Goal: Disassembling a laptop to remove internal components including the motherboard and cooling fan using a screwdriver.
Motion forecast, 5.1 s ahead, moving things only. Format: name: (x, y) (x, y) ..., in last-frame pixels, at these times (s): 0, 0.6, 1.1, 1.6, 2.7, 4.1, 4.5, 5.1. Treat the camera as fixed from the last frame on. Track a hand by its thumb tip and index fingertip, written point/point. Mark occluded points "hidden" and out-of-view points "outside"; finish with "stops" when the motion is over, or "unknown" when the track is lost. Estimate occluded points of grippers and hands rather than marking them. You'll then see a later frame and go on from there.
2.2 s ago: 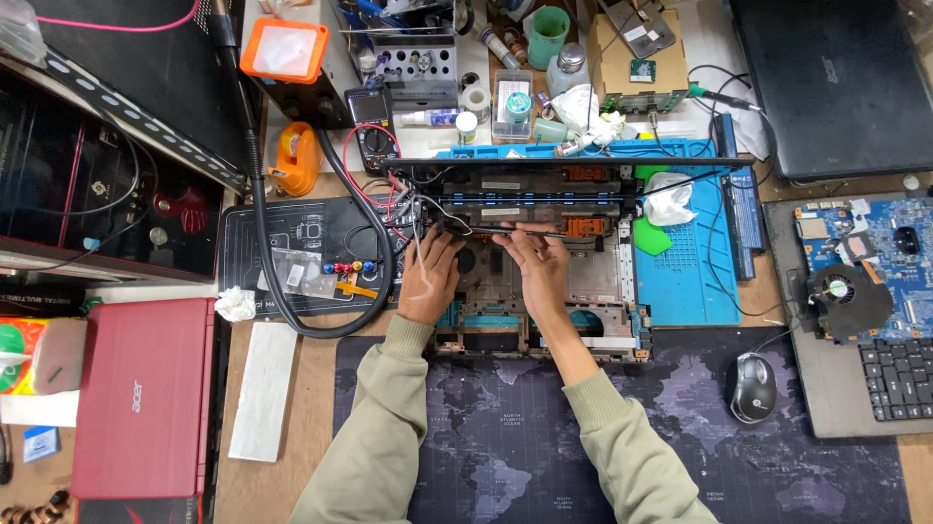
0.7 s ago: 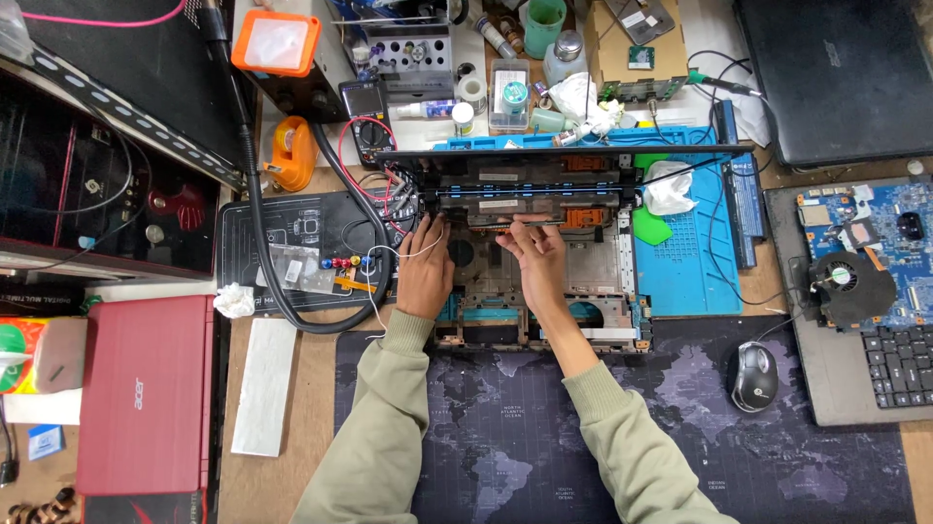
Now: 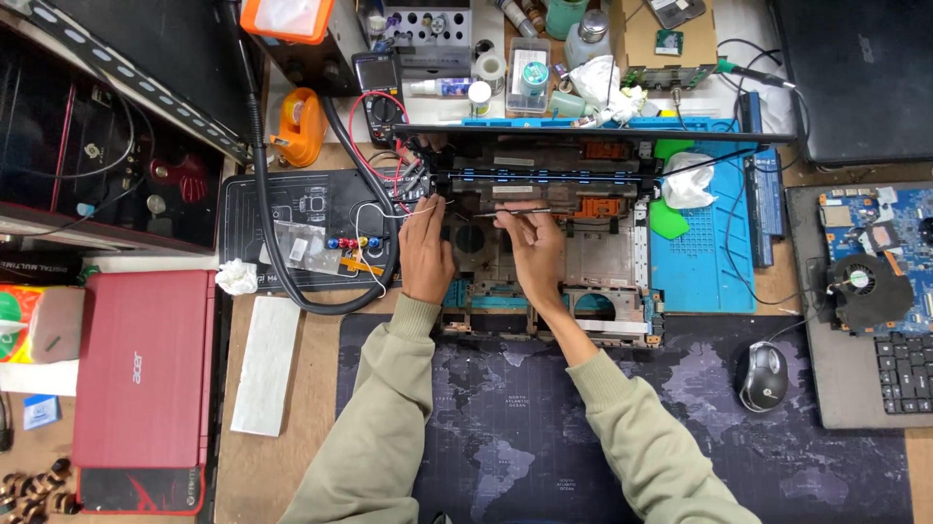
metal tweezers: (518, 213) (530, 201) (529, 199) (503, 191) (503, 191) (497, 207) (593, 221) (618, 245)
thin white wire: (379, 214) (397, 226) (451, 237) (440, 239) (439, 253) (435, 245) (482, 254) (505, 275)
left hand: (440, 243)/(443, 200) (472, 254)/(477, 248) (452, 200)/(453, 200) (421, 204)/(420, 200) (423, 206)/(423, 204) (426, 209)/(425, 205) (443, 210)/(437, 201) (533, 279)/(534, 277)
right hand: (506, 212)/(506, 204) (522, 202)/(520, 195) (522, 200)/(521, 189) (490, 192)/(490, 185) (488, 192)/(488, 184) (489, 207)/(489, 200) (594, 218)/(592, 204) (625, 242)/(624, 232)

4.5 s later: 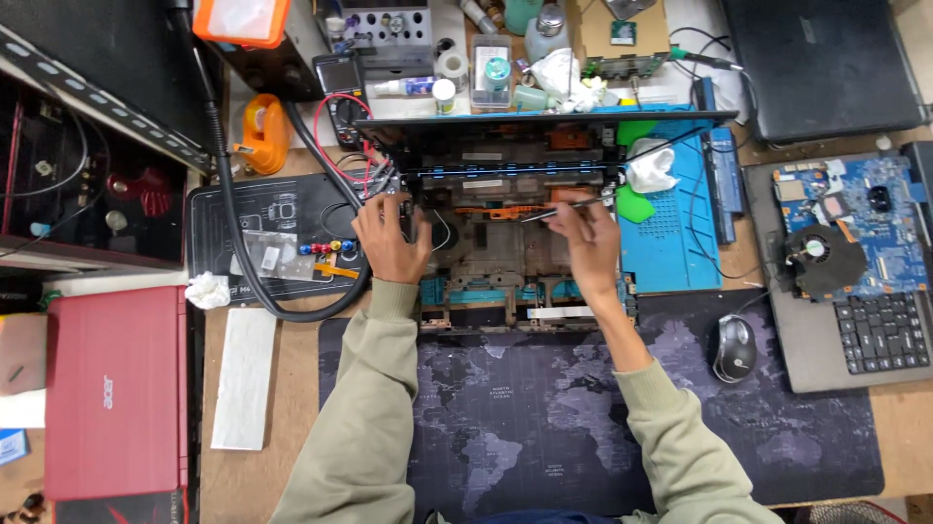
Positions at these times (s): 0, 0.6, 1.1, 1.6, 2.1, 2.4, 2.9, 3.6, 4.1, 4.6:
open laptop chassis with screen: (516, 224) (516, 224) (516, 224) (516, 224) (515, 223) (515, 210) stops
metal tweezers: (561, 210) (588, 232) (570, 242) (608, 262) (552, 326) (557, 304) (568, 288) (569, 275) (566, 277) (590, 255)
thin white wire: (442, 240) (465, 258) stops
left hand: (414, 209)/(407, 200) (508, 271)/(510, 270) (515, 281)/(509, 265) (561, 364)/(557, 362) (543, 358)/(558, 352) (528, 311)/(528, 292) (537, 267)/(524, 260) (513, 261)/(514, 257) (529, 257)/(526, 257) (531, 263)/(534, 260)
right hand: (562, 206)/(560, 193) (594, 229)/(592, 218) (557, 246)/(565, 233) (600, 270)/(591, 260) (552, 330)/(555, 320) (567, 305)/(566, 297) (575, 289)/(574, 282) (581, 275)/(580, 267) (579, 280)/(578, 271) (579, 261)/(582, 256)

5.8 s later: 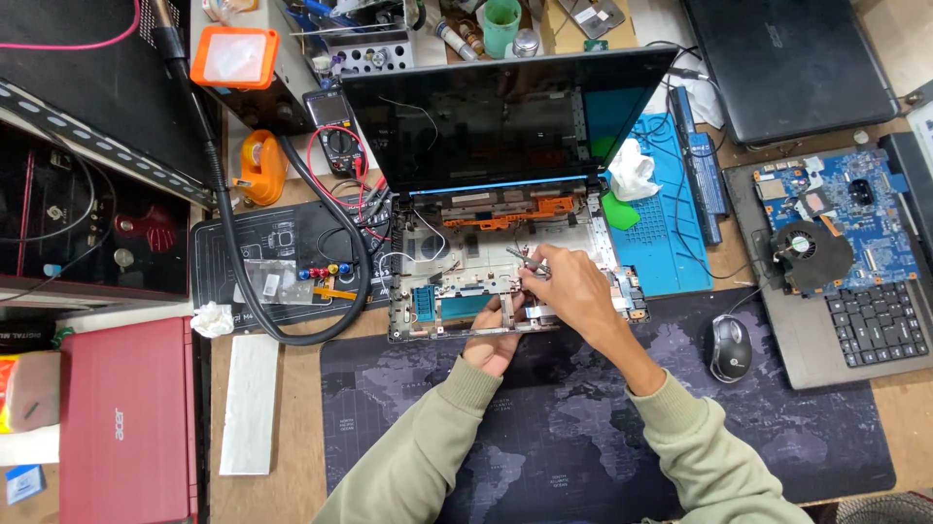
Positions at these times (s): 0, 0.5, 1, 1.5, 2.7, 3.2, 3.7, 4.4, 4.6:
metal tweezers: (531, 263) (530, 267) (538, 259) (563, 238) (554, 231) (584, 229) (638, 252) (760, 235) (703, 226)
left hand: (519, 296)/(516, 291) (520, 364)/(528, 344) (504, 303)/(510, 295) (514, 267)/(517, 255) (511, 260)/(507, 254) stops
right hand: (524, 279)/(534, 277) (525, 283)/(533, 285) (529, 269)/(533, 282) (556, 256)/(541, 258) (544, 226)/(551, 220) (582, 222)/(586, 221) (627, 245)/(632, 246) (755, 225)/(760, 227) (700, 216)/(698, 213)

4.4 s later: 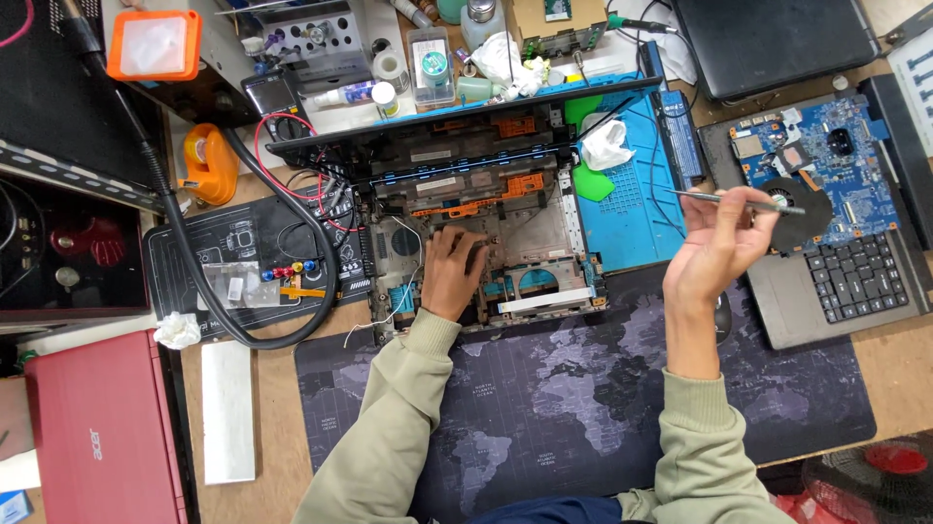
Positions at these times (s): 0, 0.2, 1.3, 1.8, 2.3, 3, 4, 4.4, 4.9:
metal tweezers: (736, 201) (677, 195) (588, 205) (600, 194) (604, 188) (609, 184) (611, 267) (605, 276) (600, 277)
left hand: (485, 247)/(482, 238) (484, 244)/(483, 241) (544, 215)/(536, 207) (556, 198)/(551, 202) (547, 176)/(548, 181) (535, 233)/(532, 231) (578, 257)/(573, 259) stops
right hand: (730, 190)/(736, 192) (674, 185)/(671, 181) (577, 206)/(572, 192) (588, 194)/(585, 186) (595, 187)/(593, 181) (605, 181)/(599, 179) (595, 284)/(587, 273) (583, 285)/(583, 273) (581, 277)/(580, 267)

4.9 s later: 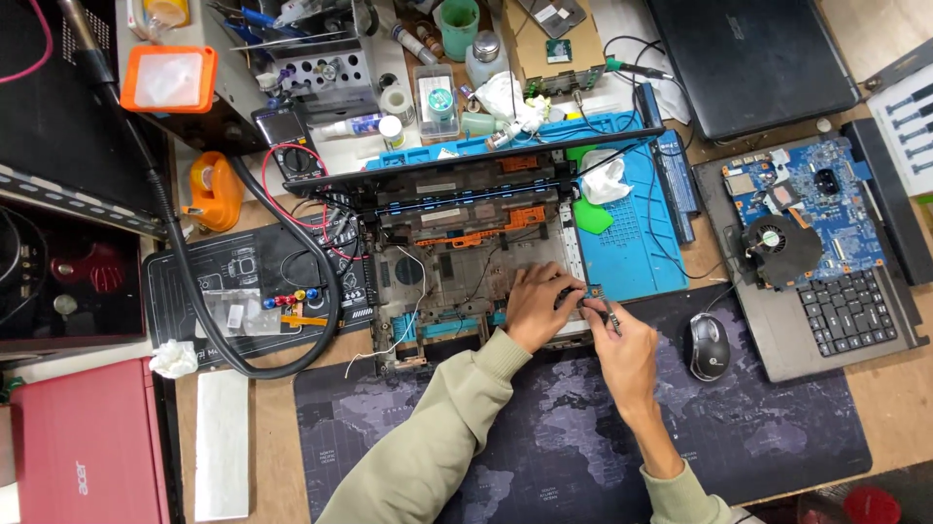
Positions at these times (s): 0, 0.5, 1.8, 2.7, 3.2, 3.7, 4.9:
metal tweezers: (605, 313) (610, 308) (613, 310) (710, 174) (705, 200) (613, 278) (592, 264)
small blue circuit board: (595, 295) (594, 298) (599, 299) (719, 190) stops
left hand: (580, 293)/(579, 293) (580, 293)/(579, 292) (589, 291)/(586, 293) (588, 285)/(584, 294) (584, 284)/(582, 293) (569, 279)/(575, 290) (396, 283)/(390, 277)
right hand: (586, 313)/(585, 302) (587, 315)/(587, 304) (593, 309)/(601, 303) (711, 193)/(719, 190) (689, 200)/(699, 204) (599, 266)/(603, 240) (588, 264)/(577, 257)

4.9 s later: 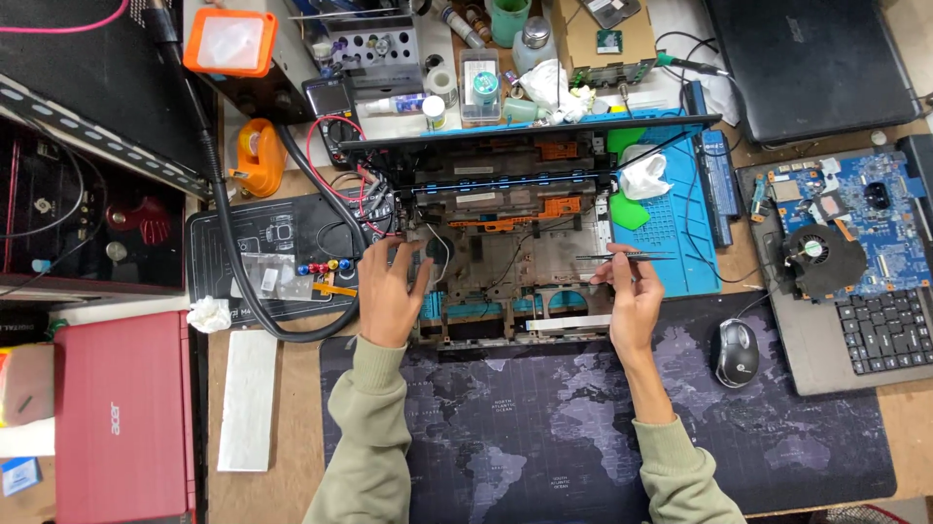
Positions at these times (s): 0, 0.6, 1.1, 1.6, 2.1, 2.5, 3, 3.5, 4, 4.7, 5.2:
thin white wire: (439, 277) (462, 274) (496, 264) (473, 288) stops
left hand: (426, 258)/(420, 252) (489, 303)/(488, 305) (491, 255)/(499, 254) (443, 257)/(446, 257) (345, 209)/(334, 152) (335, 221)/(361, 175) (356, 158)/(359, 152) (357, 175)/(368, 168) (357, 161)/(367, 157) (359, 188)/(368, 177) (358, 156)/(367, 155)

